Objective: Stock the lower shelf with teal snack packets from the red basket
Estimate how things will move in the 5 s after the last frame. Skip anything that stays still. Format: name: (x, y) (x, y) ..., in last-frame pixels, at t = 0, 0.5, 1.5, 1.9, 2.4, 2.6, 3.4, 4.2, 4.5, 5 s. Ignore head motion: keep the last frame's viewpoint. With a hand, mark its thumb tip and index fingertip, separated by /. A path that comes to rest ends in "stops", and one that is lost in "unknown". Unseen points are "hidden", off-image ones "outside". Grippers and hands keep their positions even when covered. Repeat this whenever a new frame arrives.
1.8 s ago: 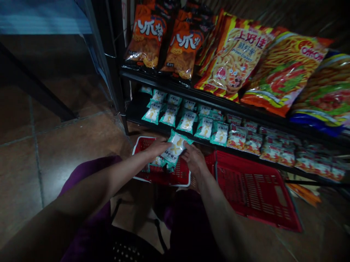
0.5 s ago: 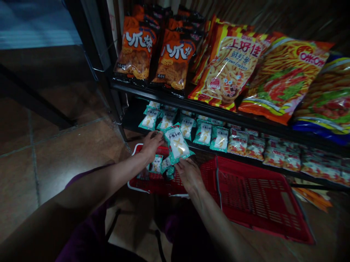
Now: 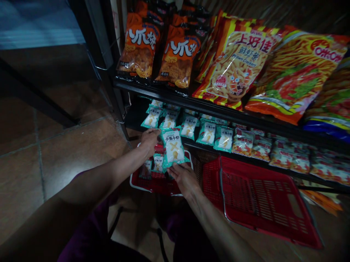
teal snack packet: (173, 148) (170, 149) (174, 160) (184, 154) (182, 149) (174, 139) (173, 138) (174, 136) (174, 136) (176, 135)
left hand: (161, 130)/(158, 131) (161, 129)/(159, 131) (172, 137)/(171, 141) (181, 151)/(180, 150) (180, 150)/(178, 147) (173, 140)/(171, 138) (172, 138)/(172, 138) (172, 140)/(168, 137) (173, 139)/(169, 137) (169, 139)/(166, 133)
right hand: (173, 161)/(176, 162) (169, 164)/(172, 165) (189, 147)/(191, 149) (200, 144)/(201, 146) (200, 143)/(197, 145) (197, 145)/(192, 147) (176, 151)/(181, 155) (178, 151)/(182, 149) (180, 152)/(184, 150) (182, 151)/(184, 143)

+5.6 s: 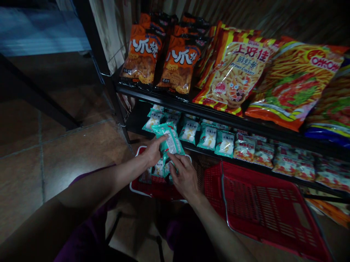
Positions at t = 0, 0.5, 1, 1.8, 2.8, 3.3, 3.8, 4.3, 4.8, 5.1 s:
teal snack packet: (170, 140) (171, 140) (171, 142) (169, 145) (173, 143) (175, 141) (174, 141) (176, 144) (178, 147) (179, 147)
left hand: (170, 135)/(170, 134) (168, 135)/(172, 134) (166, 129)/(170, 131) (162, 130)/(167, 132) (171, 139)/(173, 135) (175, 147)/(174, 141) (174, 146)/(174, 139) (175, 149)/(175, 140) (178, 153)/(178, 143) (178, 153)/(179, 141)
right hand: (173, 164)/(169, 154) (181, 154)/(181, 156) (177, 157)/(180, 155) (172, 159)/(175, 159) (177, 157)/(180, 157) (180, 156)/(183, 157) (180, 156)/(183, 155) (189, 152)/(187, 152) stops

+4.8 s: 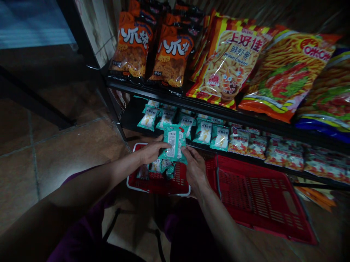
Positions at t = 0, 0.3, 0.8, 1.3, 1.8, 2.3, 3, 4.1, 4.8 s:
teal snack packet: (173, 143) (174, 143) (176, 145) (176, 145) (176, 144) (175, 144) (174, 142) (181, 134) (177, 139)
right hand: (183, 148)/(184, 147) (183, 148)/(184, 147) (186, 144)/(183, 143) (186, 144)/(184, 144) (186, 144)/(187, 142) (186, 145)/(187, 142) (182, 145)/(183, 143) (176, 148)/(180, 138) (181, 145)/(182, 143)

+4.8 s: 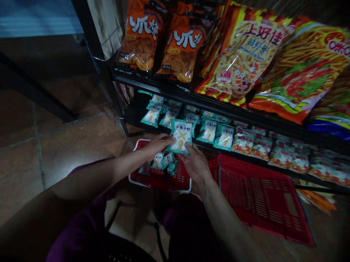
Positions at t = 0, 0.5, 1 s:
teal snack packet: (181, 137) (176, 136) (172, 135)
left hand: (176, 140)/(173, 138) (177, 136)/(177, 136) (171, 133)/(173, 135)
right hand: (186, 142)/(186, 141) (183, 143)/(183, 141) (175, 149)/(180, 151)

